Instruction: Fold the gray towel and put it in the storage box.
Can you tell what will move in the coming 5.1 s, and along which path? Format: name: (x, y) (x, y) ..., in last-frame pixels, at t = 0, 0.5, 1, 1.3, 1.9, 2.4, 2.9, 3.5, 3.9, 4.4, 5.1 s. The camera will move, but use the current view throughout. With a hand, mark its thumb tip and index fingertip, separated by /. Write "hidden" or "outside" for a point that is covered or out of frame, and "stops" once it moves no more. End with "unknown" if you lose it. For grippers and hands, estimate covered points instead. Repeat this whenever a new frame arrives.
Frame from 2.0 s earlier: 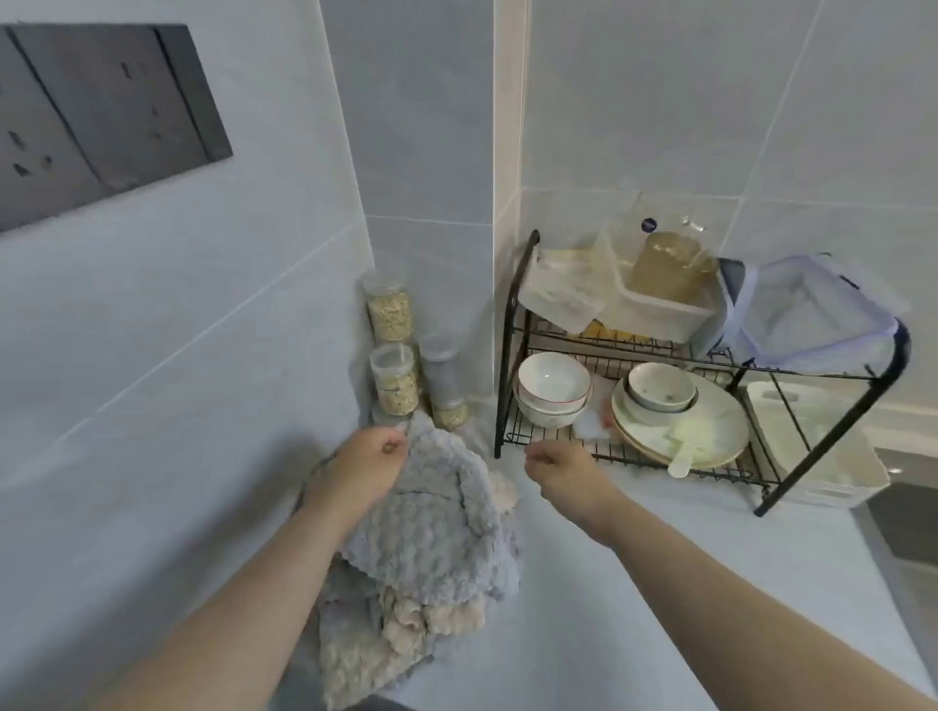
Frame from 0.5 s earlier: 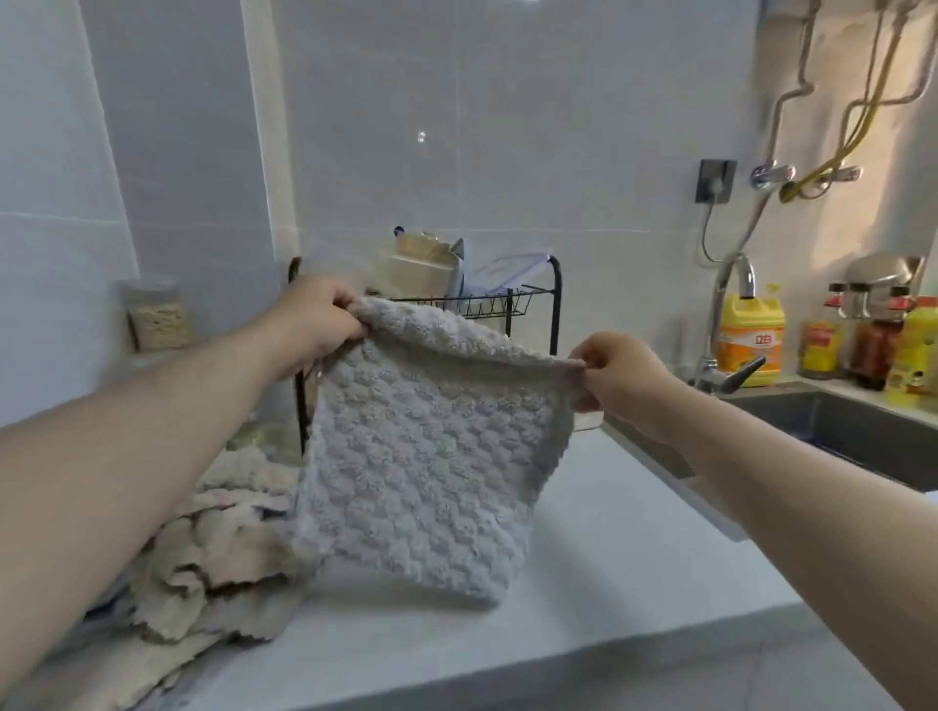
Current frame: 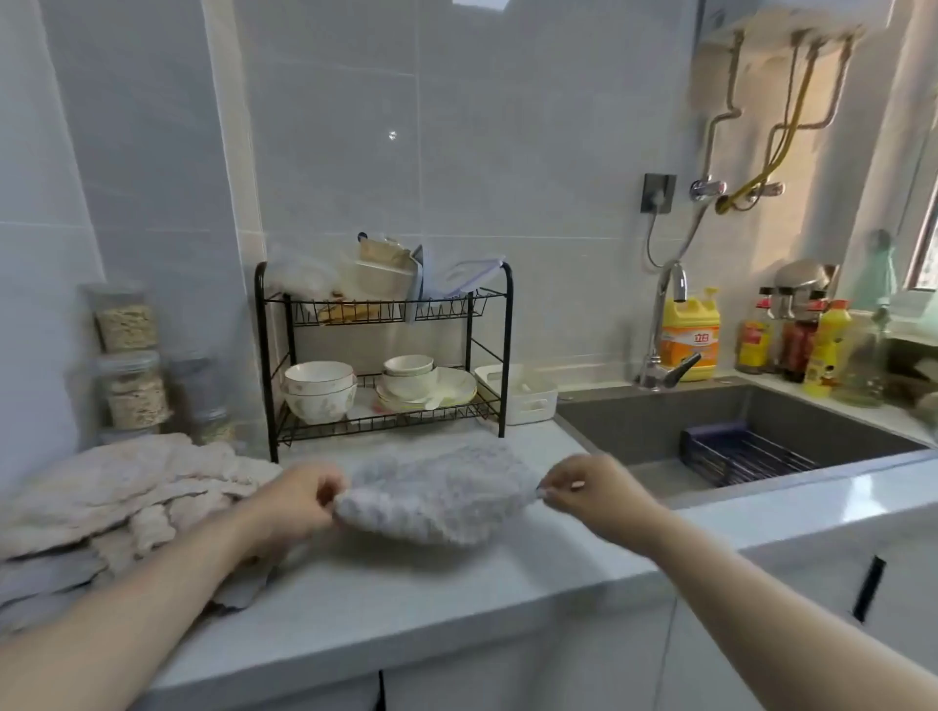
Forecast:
gray textured towel: (437, 495) (431, 542) (433, 553) (426, 525) (429, 532) (428, 541) (447, 535) (518, 511) (468, 532) (451, 529) (476, 547)
left hand: (334, 533)/(339, 521) (375, 568)/(373, 549) (339, 475)/(337, 477) (344, 455)/(349, 448) (326, 551)/(328, 546) (345, 593)/(336, 603) (440, 577)/(420, 503) (389, 535)/(376, 498) (376, 521)/(381, 503) (372, 518)/(378, 504) (475, 518)/(475, 512)
right hand: (541, 497)/(538, 499) (511, 517)/(509, 510) (490, 449)/(493, 451) (498, 427)/(488, 421) (543, 507)/(533, 511) (556, 537)/(537, 537) (512, 504)/(524, 502) (567, 442)/(554, 432) (447, 501)/(458, 503) (455, 528)/(457, 497) (508, 516)/(510, 503)

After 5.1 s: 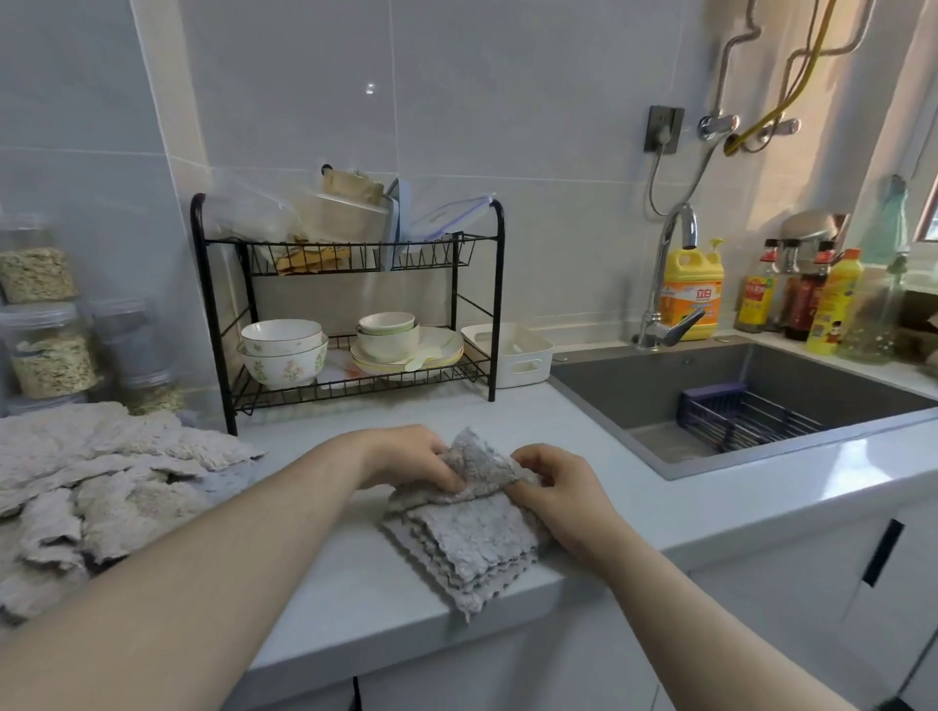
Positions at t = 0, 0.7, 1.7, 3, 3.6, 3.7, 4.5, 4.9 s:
gray textured towel: (466, 525) (449, 456) (453, 470) (475, 401) outside outside outside outside
left hand: (465, 491)/(465, 484) (404, 463)/(413, 445) (425, 506)/(422, 449) (435, 413)/(425, 374) (906, 96)/(872, 84) outside outside outside
right hand: (504, 487)/(506, 473) (493, 453)/(489, 425) (491, 476)/(491, 424) (518, 416)/(520, 385) outside outside outside outside

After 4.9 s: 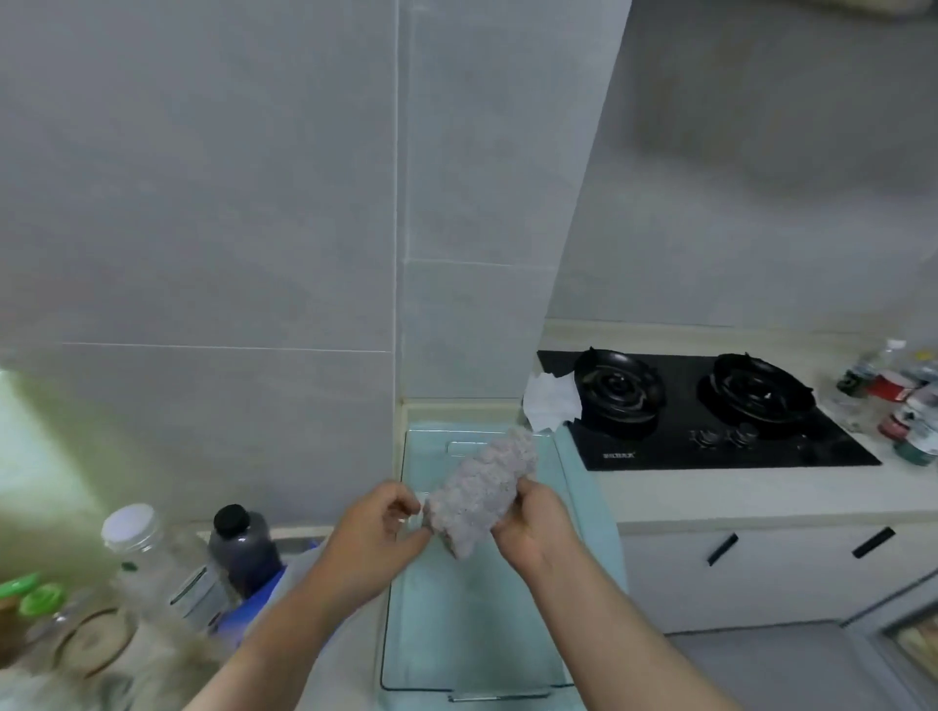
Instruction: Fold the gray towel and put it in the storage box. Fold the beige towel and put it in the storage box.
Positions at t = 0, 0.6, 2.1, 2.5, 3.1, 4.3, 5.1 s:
gray textured towel: (476, 493) (421, 520) (422, 516) hidden hidden hidden hidden
left hand: (426, 539)/(420, 519) (384, 529)/(402, 519) (351, 525)/(371, 521) unknown
right hand: (503, 478)/(489, 464) (443, 491)/(443, 494) (431, 480)/(444, 472) unknown

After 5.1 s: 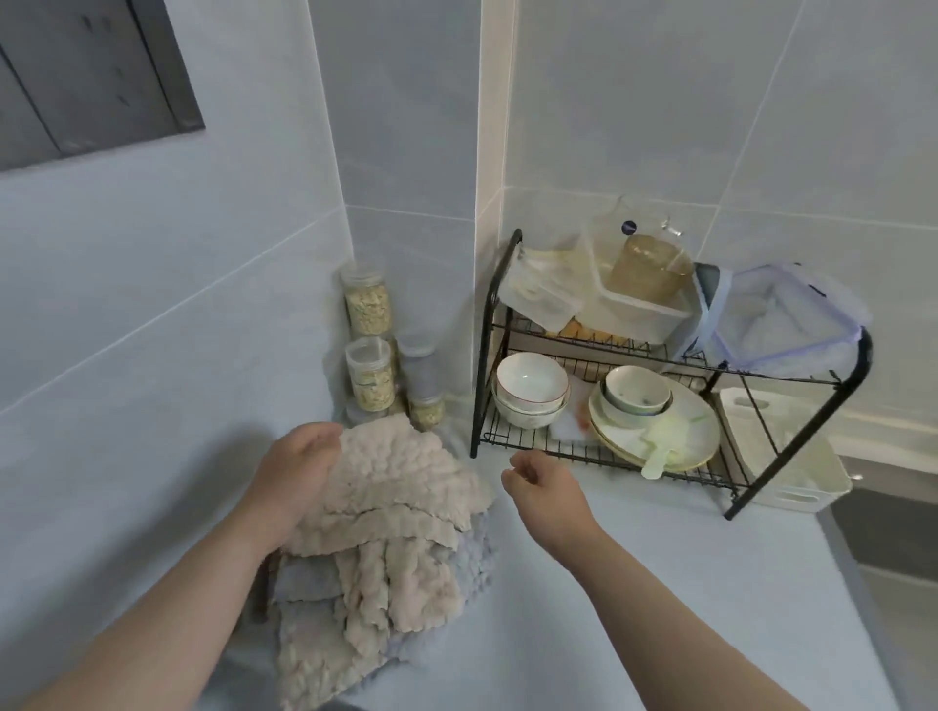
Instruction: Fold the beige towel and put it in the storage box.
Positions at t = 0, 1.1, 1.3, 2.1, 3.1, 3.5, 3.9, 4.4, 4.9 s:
beige textured towel: (396, 481) (404, 475) (457, 535) (640, 591) (605, 596) (618, 600) (628, 652) (619, 651) (613, 647)
left hand: (341, 439)/(351, 433) (343, 447)/(338, 461) (379, 513)/(372, 521) (534, 608)/(538, 619) (544, 502)/(542, 508) (555, 509)/(565, 520) (537, 621)/(557, 648) (512, 680)/outside (511, 695)/(520, 697)
right hand: (508, 472)/(506, 468) (544, 481)/(541, 482) (658, 567)/(632, 550) (804, 702)/(784, 697) (705, 545)/(706, 529) (746, 584)/(719, 543) outside/(765, 704) outside outside

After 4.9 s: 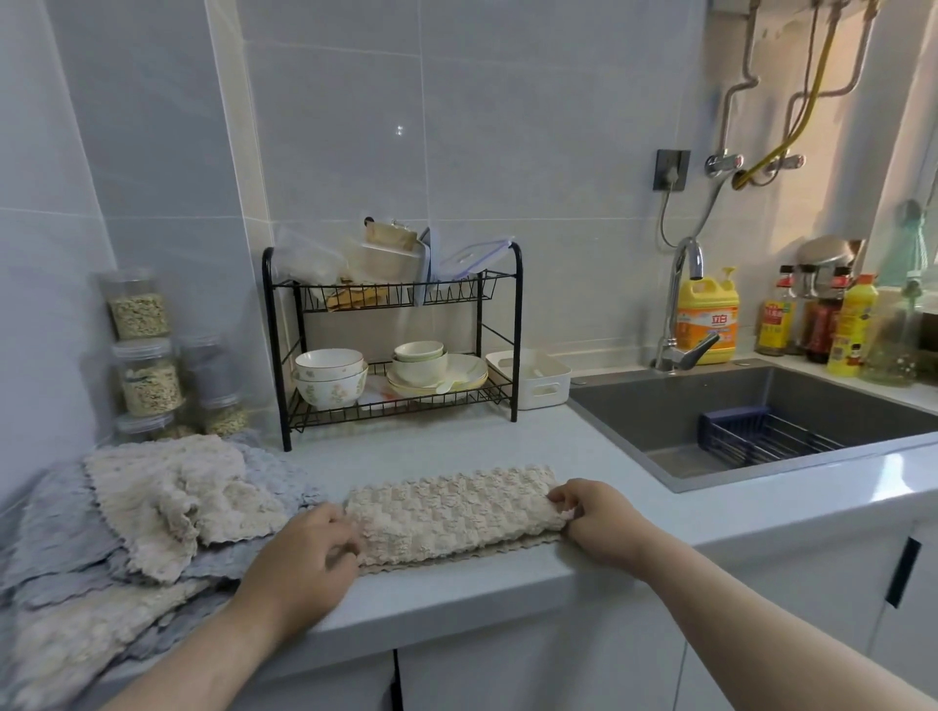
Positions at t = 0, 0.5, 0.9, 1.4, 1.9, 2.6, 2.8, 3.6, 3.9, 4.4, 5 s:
beige textured towel: (451, 517) (482, 510) (479, 514) (489, 496) (472, 507) (453, 523) (448, 519) (453, 512) (467, 506) (476, 472) (473, 481)
left hand: (353, 550)/(364, 555) (469, 525)/(444, 467) (478, 538)/(450, 474) (453, 499)/(431, 460) (361, 508)/(362, 525) (376, 514)/(394, 500) (404, 517)/(401, 488) (445, 529)/(431, 475) (448, 493)/(449, 486) (439, 476)/(447, 466) (450, 482)/(443, 450)
right hand: (584, 528)/(551, 501) (574, 490)/(582, 489) (539, 489)/(546, 493) (568, 434)/(571, 436) (486, 443)/(486, 403) (452, 488)/(460, 496) (434, 456)/(447, 472) (483, 483)/(519, 510) (503, 478)/(493, 470) (515, 474)/(507, 450) (511, 475)/(500, 457)

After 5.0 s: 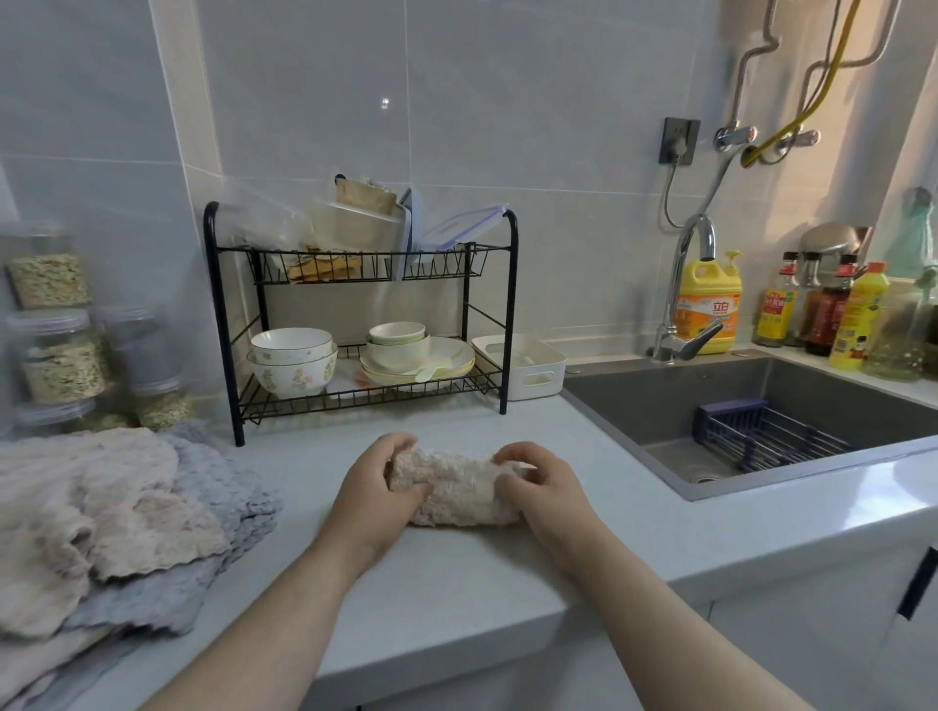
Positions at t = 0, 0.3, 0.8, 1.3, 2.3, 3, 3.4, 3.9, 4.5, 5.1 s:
beige textured towel: (457, 488) (457, 502) (459, 471) (456, 472) outside outside outside outside outside outside
left hand: (429, 489)/(422, 451) (430, 522)/(435, 456) (424, 489)/(424, 459) (417, 485)/(406, 438) outside outside outside outside outside outside
right hand: (503, 482)/(491, 460) (475, 531)/(480, 452) (502, 482)/(501, 474) (501, 475)/(508, 436) outside outside outside outside outside outside

